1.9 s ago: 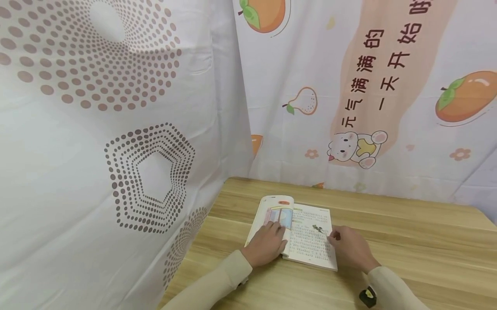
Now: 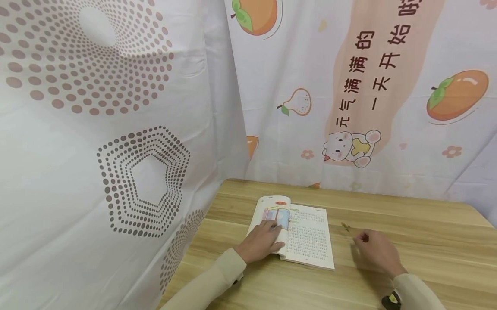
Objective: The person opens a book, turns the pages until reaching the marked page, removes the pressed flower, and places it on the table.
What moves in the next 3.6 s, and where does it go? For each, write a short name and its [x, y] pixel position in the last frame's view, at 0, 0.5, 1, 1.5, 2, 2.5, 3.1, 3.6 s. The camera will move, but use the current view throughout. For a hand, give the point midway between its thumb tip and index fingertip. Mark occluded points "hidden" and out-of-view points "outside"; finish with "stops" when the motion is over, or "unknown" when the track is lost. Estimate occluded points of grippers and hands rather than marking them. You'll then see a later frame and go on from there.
illustrated book with purple cover: [290, 231] [290, 231] [290, 231] [290, 231] [291, 230] [293, 229] [300, 228] [307, 229]
small pressed flower: [347, 227] [351, 234] [357, 236] stops
left hand: [281, 238] [281, 238] [281, 237] [281, 239] [269, 241] [270, 238] [278, 223] [305, 239]
right hand: [357, 243] [366, 249] [367, 251] [362, 252] [337, 266] [329, 268] stops

